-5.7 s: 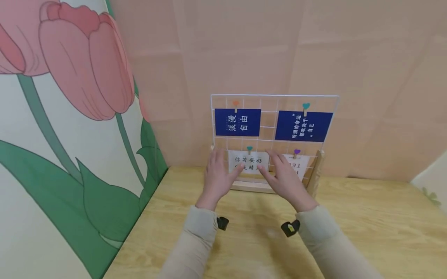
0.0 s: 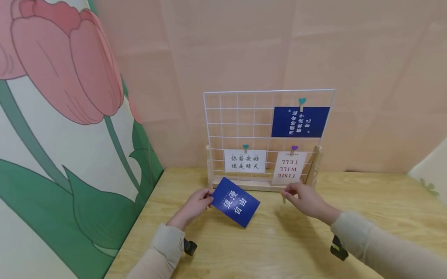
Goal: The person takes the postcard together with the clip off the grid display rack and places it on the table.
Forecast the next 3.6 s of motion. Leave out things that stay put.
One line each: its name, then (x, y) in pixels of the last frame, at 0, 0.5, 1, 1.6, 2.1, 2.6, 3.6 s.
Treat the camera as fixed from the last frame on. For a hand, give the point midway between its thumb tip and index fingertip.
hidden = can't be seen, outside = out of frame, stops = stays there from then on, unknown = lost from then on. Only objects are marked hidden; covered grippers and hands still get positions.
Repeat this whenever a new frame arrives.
blue postcard with four large characters: (235, 202) (233, 218) (231, 226) (232, 227) (233, 227) (235, 230) (235, 230)
orange heart clip: (284, 197) (286, 210) (285, 214) hidden hidden (292, 217) (292, 217)
left hand: (222, 199) (221, 208) (221, 214) (223, 213) (225, 211) (240, 184) (278, 142)
right hand: (290, 196) (295, 211) (295, 214) (295, 215) (296, 215) (294, 192) (318, 114)

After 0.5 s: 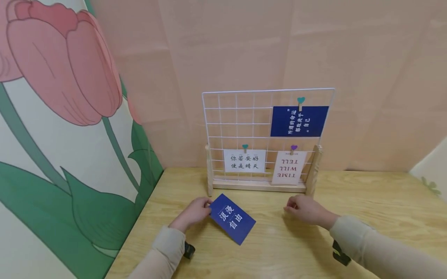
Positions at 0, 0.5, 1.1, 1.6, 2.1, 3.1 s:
blue postcard with four large characters: (232, 219) (231, 226) (231, 227) (232, 227) (235, 230) (235, 230)
orange heart clip: (286, 210) (285, 213) hidden hidden (291, 217) (291, 217)
left hand: (221, 208) (220, 214) (222, 213) (224, 211) (239, 184) (277, 142)
right hand: (295, 211) (295, 214) (295, 215) (296, 215) (294, 192) (317, 113)

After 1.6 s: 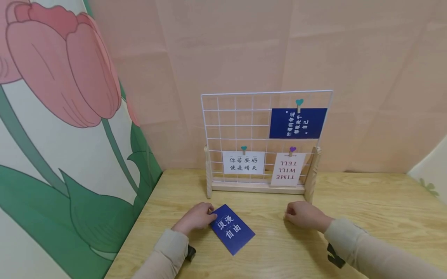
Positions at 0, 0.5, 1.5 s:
left hand: (223, 213) (238, 186) (276, 144)
right hand: (295, 216) (292, 194) (315, 115)

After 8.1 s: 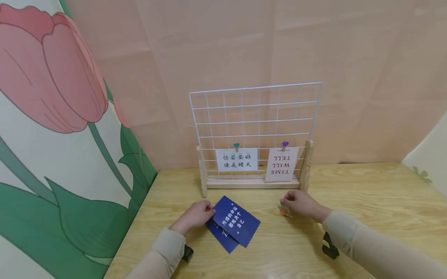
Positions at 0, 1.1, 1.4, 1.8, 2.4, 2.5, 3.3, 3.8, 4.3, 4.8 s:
left hand: (221, 214) (222, 218) (222, 204) (226, 188) (228, 168) (229, 168) (233, 165) (232, 163) stops
right hand: (291, 204) (289, 207) (284, 192) (272, 175) (256, 154) (254, 153) (246, 149) (244, 146) stops

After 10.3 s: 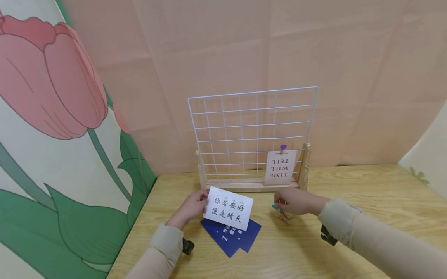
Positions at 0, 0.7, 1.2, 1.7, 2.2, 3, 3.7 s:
white postcard with Chinese text: (228, 208) (228, 217) (228, 218) (232, 220) (246, 226) stops
teal heart clip: (275, 208) (275, 214) (275, 216) (277, 218) stops
left hand: (217, 201) (218, 207) (220, 208) (222, 206) (239, 195) (278, 174) (281, 169)
right hand: (284, 208) (285, 215) (285, 216) (287, 216) (289, 203) (296, 149) (291, 147)

